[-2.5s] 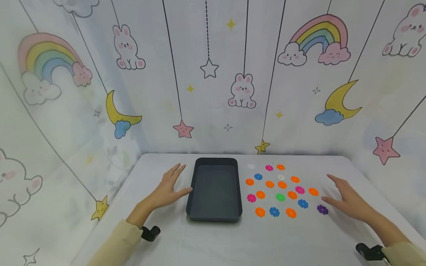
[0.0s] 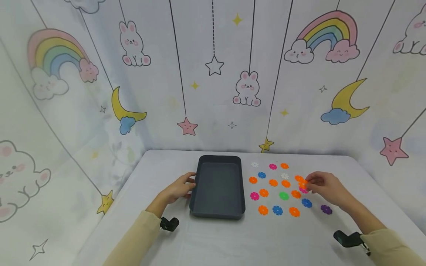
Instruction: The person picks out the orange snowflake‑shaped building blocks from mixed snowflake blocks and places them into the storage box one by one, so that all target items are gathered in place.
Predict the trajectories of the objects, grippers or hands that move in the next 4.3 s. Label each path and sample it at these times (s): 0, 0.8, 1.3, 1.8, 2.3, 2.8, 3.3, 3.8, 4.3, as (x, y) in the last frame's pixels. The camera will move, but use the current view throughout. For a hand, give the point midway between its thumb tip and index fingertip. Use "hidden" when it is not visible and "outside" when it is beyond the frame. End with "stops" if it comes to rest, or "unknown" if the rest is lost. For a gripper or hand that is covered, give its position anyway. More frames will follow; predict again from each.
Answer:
orange snowflake block: (304, 183) (278, 181) (261, 182) (243, 184) (230, 188) (217, 192) (206, 195) stops
right hand: (307, 185) (282, 181) (265, 181) (247, 184) (233, 187) (220, 190) (209, 195) (207, 196) (217, 192)

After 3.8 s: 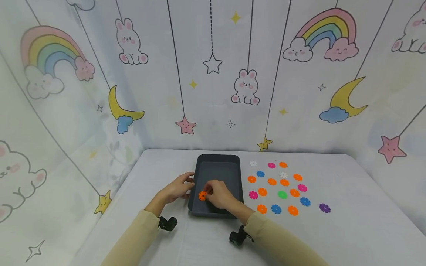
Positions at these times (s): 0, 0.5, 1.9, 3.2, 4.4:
orange snowflake block: (298, 177) (298, 177) hidden (298, 177) (280, 173)
right hand: (206, 195) (215, 191) (291, 173) (301, 179) (282, 172)

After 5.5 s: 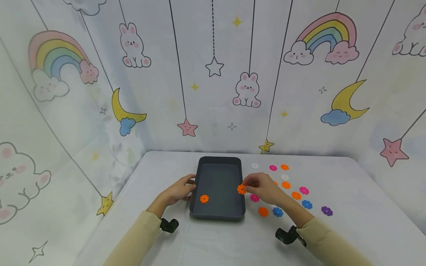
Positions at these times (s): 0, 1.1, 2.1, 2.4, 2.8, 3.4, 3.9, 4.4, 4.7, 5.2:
orange snowflake block: (242, 189) (213, 205) stops
right hand: (245, 188) (214, 204) (226, 200) (237, 197) (259, 187) (285, 165) (290, 166) (288, 167) (289, 169) (291, 169)

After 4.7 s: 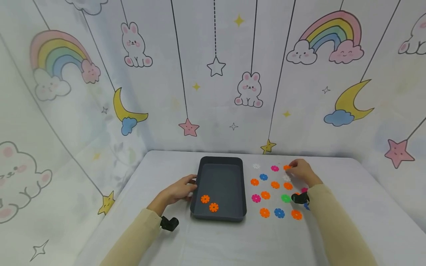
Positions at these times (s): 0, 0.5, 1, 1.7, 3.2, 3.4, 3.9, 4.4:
orange snowflake block: (287, 168) (289, 170) (280, 169) (253, 180) (225, 201) stops
right hand: (291, 170) (294, 169) (283, 168) (257, 181) (226, 200) (227, 199) (243, 194) (282, 189)

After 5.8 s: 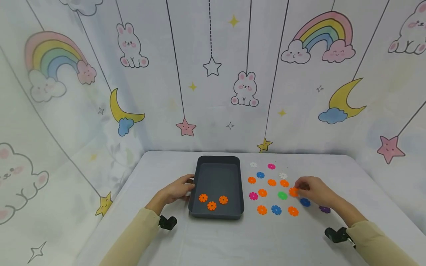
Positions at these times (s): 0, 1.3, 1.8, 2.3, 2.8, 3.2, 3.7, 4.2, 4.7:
orange snowflake block: (294, 191) (229, 178) (212, 179) (207, 182) stops
right hand: (297, 192) (233, 178) (216, 178) (210, 182) (209, 183) (214, 177) (249, 174) (273, 180) (275, 184)

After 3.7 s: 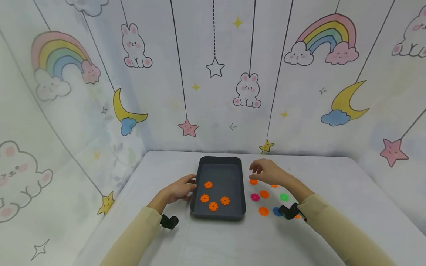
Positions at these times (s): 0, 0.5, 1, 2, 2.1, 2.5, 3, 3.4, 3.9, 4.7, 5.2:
orange snowflake block: (274, 186) (274, 186) (274, 186) (273, 183) (273, 181) (256, 182) (235, 182) (227, 186) stops
right hand: (251, 175) (275, 181) (277, 186) (277, 183) (276, 182) (260, 181) (238, 182) (230, 185) (228, 186) (257, 183) (281, 182)

